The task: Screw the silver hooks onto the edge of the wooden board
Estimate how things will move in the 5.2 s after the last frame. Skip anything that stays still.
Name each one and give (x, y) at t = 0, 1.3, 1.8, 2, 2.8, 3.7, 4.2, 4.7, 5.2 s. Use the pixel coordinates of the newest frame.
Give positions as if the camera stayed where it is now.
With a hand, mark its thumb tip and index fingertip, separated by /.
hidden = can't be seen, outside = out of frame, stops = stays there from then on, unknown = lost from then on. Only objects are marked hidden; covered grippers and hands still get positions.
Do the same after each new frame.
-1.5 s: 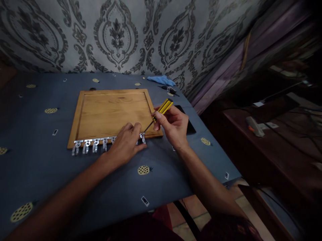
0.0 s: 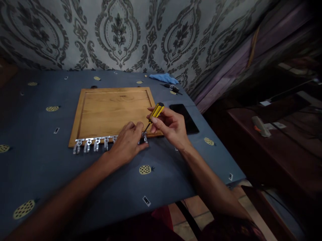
right hand: (149, 119)/(148, 113) (145, 120)/(155, 119) (147, 120)/(153, 117) (148, 119)/(152, 114) (148, 118)/(156, 117) (146, 121)/(153, 119) (148, 118)/(158, 118) (147, 120)/(151, 112) (147, 119)/(157, 118)

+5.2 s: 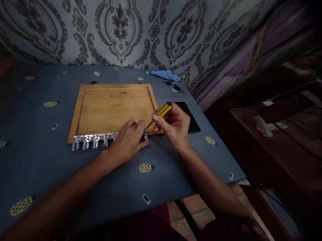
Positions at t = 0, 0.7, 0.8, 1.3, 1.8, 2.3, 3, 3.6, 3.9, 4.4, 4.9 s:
left hand: (146, 142)/(145, 130) (146, 142)/(145, 132) (146, 142)/(145, 131) (136, 129)/(133, 113) (142, 145)/(141, 129) (135, 146)/(136, 126) (139, 143)/(141, 128) (140, 144)/(140, 128) (145, 143)/(145, 128) (146, 140)/(147, 128) (145, 140)/(145, 129)

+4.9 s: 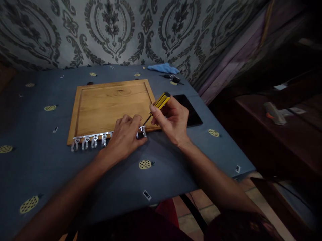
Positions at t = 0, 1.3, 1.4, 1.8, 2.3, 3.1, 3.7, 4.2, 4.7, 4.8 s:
right hand: (146, 108)/(156, 112) (142, 113)/(150, 112) (143, 113)/(149, 108) (148, 106)/(153, 104) (144, 110)/(150, 107) (144, 113)/(150, 110) (147, 108)/(159, 111) (145, 110)/(157, 112) (142, 116)/(152, 109) (144, 113)/(146, 105)

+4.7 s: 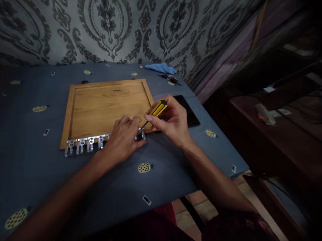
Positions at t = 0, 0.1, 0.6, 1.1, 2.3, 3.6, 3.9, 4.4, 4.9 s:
yellow and black screwdriver: (154, 113) (153, 112) (155, 112) (156, 112) (153, 114) (161, 113) (158, 114) (155, 115) (152, 113)
right hand: (143, 119)/(152, 111) (145, 116)/(147, 107) (148, 112)/(156, 113) (145, 113)/(156, 115) (143, 115)/(153, 117) (149, 110)/(164, 117) (144, 113)/(160, 118) (142, 116)/(158, 119) (144, 116)/(152, 118)

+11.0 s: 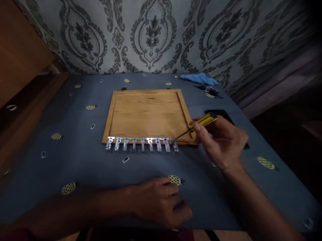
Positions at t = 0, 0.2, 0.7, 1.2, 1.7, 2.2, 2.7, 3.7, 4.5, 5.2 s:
yellow and black screwdriver: (196, 125) (196, 124) (199, 124) (199, 123) (200, 124) (199, 125) (208, 123) (169, 128) (162, 125) (162, 125)
left hand: (184, 208)/(176, 208) (179, 184)/(175, 187) (176, 177)/(172, 180) (152, 153)/(154, 132) (151, 152)/(152, 132) (150, 151)/(152, 132) (151, 152)/(152, 132) (151, 151)/(153, 132) (152, 150)/(152, 134) (152, 150)/(151, 135)
right hand: (190, 123)/(192, 127) (191, 122)/(192, 126) (191, 122)/(191, 123) (192, 122)/(191, 124) (192, 122)/(192, 124) (192, 122)/(192, 124) (201, 119)/(201, 121) (165, 128)/(164, 128) (156, 126)/(161, 132) (156, 127)/(158, 128)

